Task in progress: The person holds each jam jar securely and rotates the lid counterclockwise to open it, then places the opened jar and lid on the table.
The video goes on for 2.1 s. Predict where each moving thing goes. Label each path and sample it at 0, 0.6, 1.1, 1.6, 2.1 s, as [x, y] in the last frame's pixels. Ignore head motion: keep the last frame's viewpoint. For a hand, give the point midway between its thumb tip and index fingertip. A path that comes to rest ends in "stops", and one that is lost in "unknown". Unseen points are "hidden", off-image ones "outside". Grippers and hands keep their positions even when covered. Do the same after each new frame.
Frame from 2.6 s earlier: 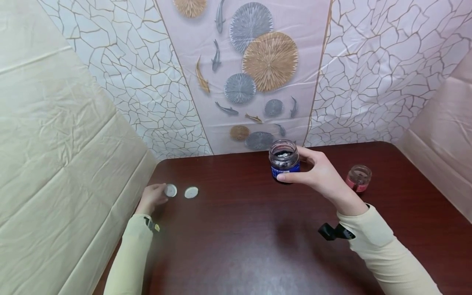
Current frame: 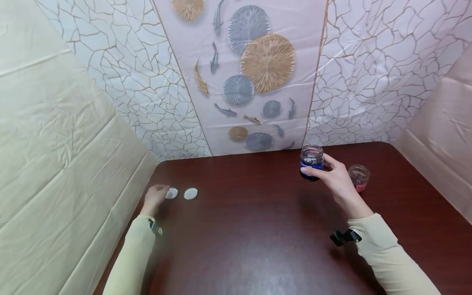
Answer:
glass jam jar with blue label: [311, 162] [313, 164] [312, 168] [315, 171] [317, 175]
right hand: [311, 160] [312, 161] [310, 165] [314, 170] [317, 175]

